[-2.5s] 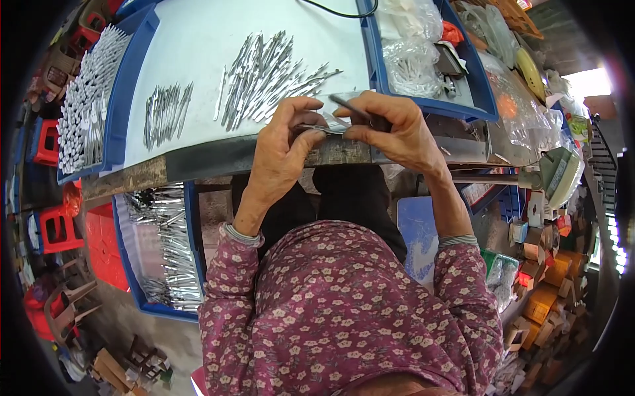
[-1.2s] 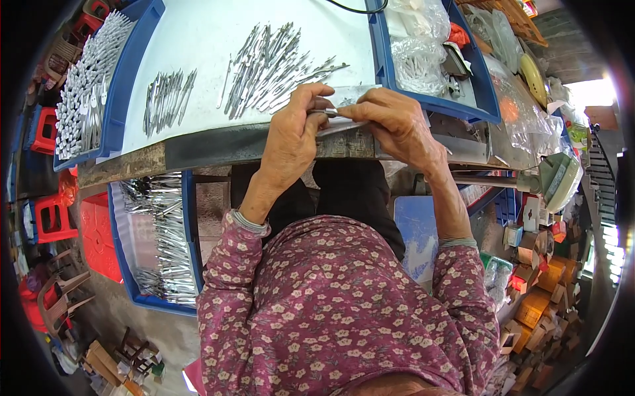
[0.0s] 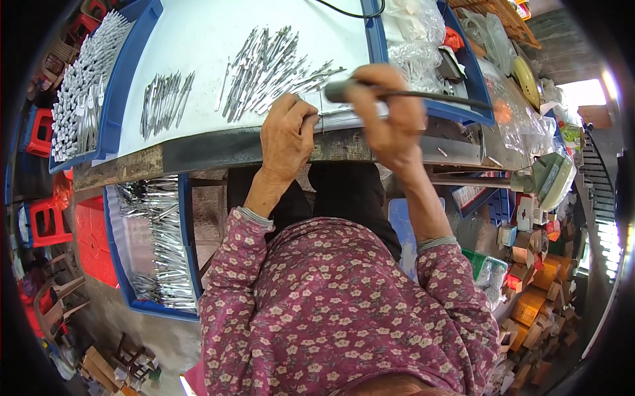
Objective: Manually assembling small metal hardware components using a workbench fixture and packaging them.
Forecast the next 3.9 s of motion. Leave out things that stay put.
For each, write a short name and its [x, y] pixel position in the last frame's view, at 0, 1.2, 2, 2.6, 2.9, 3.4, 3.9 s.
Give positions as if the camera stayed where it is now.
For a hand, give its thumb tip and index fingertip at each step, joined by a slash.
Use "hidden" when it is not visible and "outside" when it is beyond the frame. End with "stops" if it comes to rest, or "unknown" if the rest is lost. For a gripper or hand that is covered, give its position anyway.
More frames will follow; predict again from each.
black-handled metal file: [399, 94] [439, 74] [395, 69] stops
slim silver metal component: [327, 114] [335, 111] [201, 94] stops
left hand: [313, 118]/[309, 116] [324, 117]/[323, 112] [193, 106]/[190, 105] [244, 104]/[239, 100] [247, 103]/[240, 99] [243, 102]/[238, 96] [233, 97]/[228, 96]
right hand: [343, 94]/[355, 79] [415, 73]/[421, 73] [413, 85]/[411, 82] stops

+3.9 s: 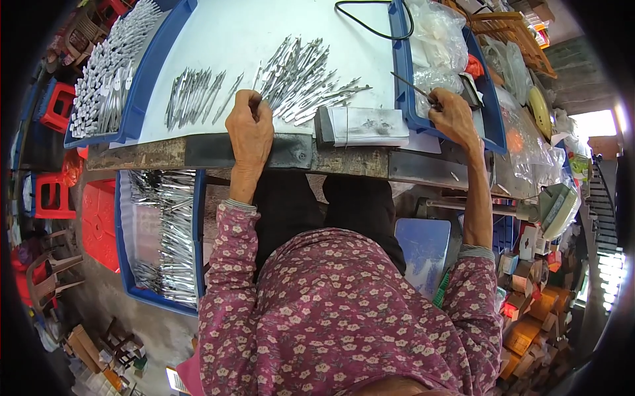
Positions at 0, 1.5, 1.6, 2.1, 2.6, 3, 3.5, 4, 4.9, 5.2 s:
black-handled metal file: [421, 92] [405, 104] [405, 105] [407, 114] [398, 115] [398, 117] [398, 123] [385, 138] [382, 139] [380, 139]
slim silver metal component: [258, 95] [344, 143] [347, 144] [355, 149] [356, 152] [352, 151] [343, 145] [336, 143] stops
small white plastic sleeve: hidden [375, 114] [373, 122] [377, 130] hidden hidden hidden hidden hidden hidden
left hand: [263, 102]/[258, 100] [321, 131]/[325, 127] [323, 130]/[328, 128] [333, 131]/[337, 133] [335, 135]/[340, 138] [332, 136]/[336, 136] [316, 129]/[323, 131] [309, 127]/[317, 130] [310, 133]/[316, 135] [308, 134]/[315, 137]
right hand: [435, 109]/[436, 103] [378, 113]/[372, 103] [378, 114]/[375, 107] [380, 126]/[380, 125] [370, 128]/[374, 129] [367, 132]/[371, 129] [369, 137]/[369, 131] [363, 144]/[363, 132] [362, 150]/[364, 141] [361, 151]/[363, 142]

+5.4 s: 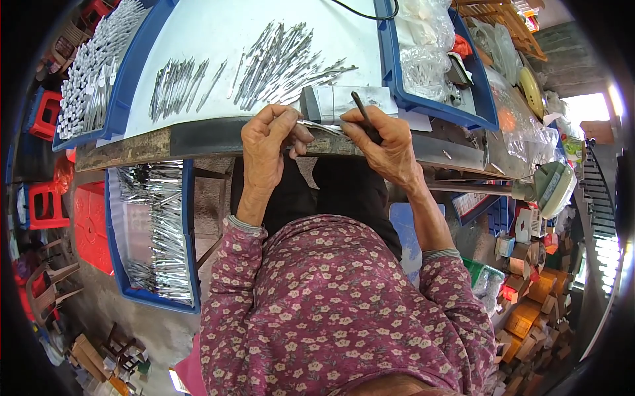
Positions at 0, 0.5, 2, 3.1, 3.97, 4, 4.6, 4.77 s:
black-handled metal file: [365, 116] [369, 115] [339, 132] [320, 150] [373, 95] [379, 96] [383, 83] [424, 90]
slim silver metal component: [317, 126] [319, 130] [312, 132] [306, 129] [343, 107] stops
left hand: [290, 112]/[298, 118] [287, 111]/[294, 119] [293, 116]/[299, 126] [293, 112]/[298, 122] [334, 108]/[333, 105] stops
right hand: [346, 129]/[348, 119] [347, 125]/[346, 118] [330, 136]/[329, 125] [331, 146]/[326, 135] [372, 108]/[368, 97] [372, 105]/[368, 93] [358, 96]/[366, 82] [374, 88]/[390, 71]

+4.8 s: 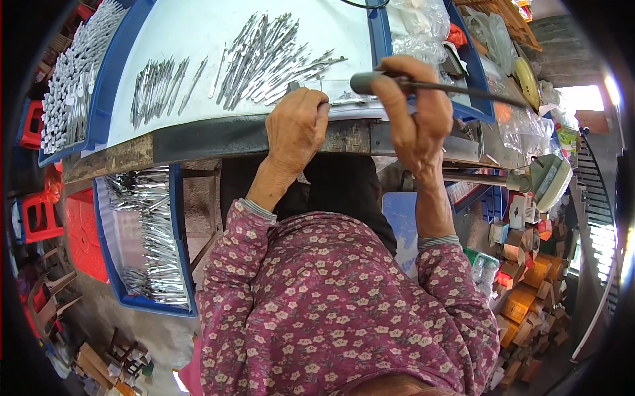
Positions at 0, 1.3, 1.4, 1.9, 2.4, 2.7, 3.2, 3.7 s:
black-handled metal file: [422, 86] [442, 106] [454, 98] [408, 62] stops
slim silver metal component: [333, 103] [345, 99] [338, 97] [206, 98] [173, 93] hidden hidden hidden
left hand: [326, 107]/[322, 104] [333, 103]/[329, 100] [321, 101]/[317, 98] [193, 125]/[189, 123] [167, 100]/[164, 102] [162, 100]/[159, 100] [190, 92]/[192, 89] [213, 79]/[214, 74]
right hand: [367, 83]/[385, 65] [414, 100]/[419, 99] [430, 93]/[434, 90] [424, 78]/[415, 66] [421, 79]/[420, 74] [428, 81]/[421, 75] stops

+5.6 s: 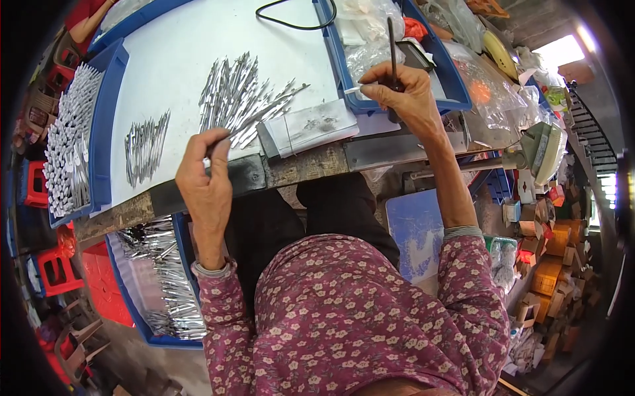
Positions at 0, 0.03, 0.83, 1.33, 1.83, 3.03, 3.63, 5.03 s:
black-handled metal file: [394, 73] [390, 75] [329, 104] [331, 97] [320, 122] [310, 160] stops
slim silver metal component: [258, 117] [257, 120] [282, 154] [284, 159] [289, 158] [287, 160] stops
small white plastic sleeve: [354, 90] [353, 92] [330, 122] [325, 123] hidden hidden hidden hidden
left hand: [224, 143]/[222, 134] [227, 144]/[226, 135] [266, 163]/[265, 151] [273, 167]/[271, 151] [280, 165]/[277, 144] [280, 168]/[284, 146] [277, 168]/[279, 152] [275, 168]/[277, 158]
right hand: [365, 87]/[365, 84] [363, 90]/[363, 87] [334, 125]/[336, 117] [327, 124]/[331, 115] [314, 147]/[315, 134] [308, 167]/[303, 158] [312, 165]/[296, 155] [310, 164]/[293, 156]

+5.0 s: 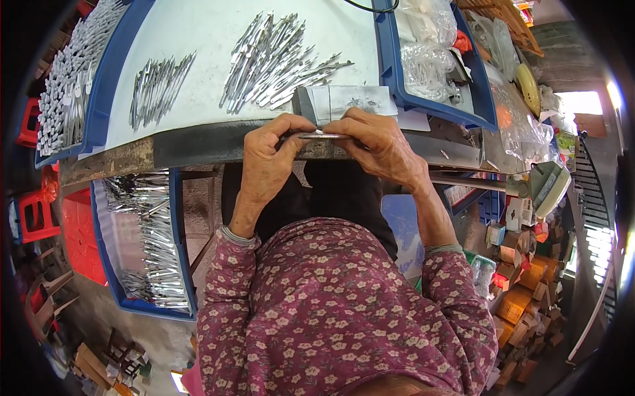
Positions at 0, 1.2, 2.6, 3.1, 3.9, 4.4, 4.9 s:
black-handled metal file: [342, 137] [354, 113] [367, 81] [404, 90] [422, 104] [409, 95] [409, 95]
slim silver metal component: [317, 133] [330, 107] [329, 113] [335, 112] [333, 92] [173, 86] hidden
left hand: [306, 138]/[311, 128] [319, 113]/[316, 106] [318, 113]/[316, 109] [318, 113]/[317, 110] [314, 100]/[311, 95] [168, 94]/[165, 94] [159, 90]/[148, 84]
right hand: [343, 143]/[330, 130] [361, 121]/[354, 107] [338, 96]/[353, 90] [370, 93]/[381, 91] [393, 100]/[397, 96] [383, 93]/[389, 90] [381, 96]/[388, 90]

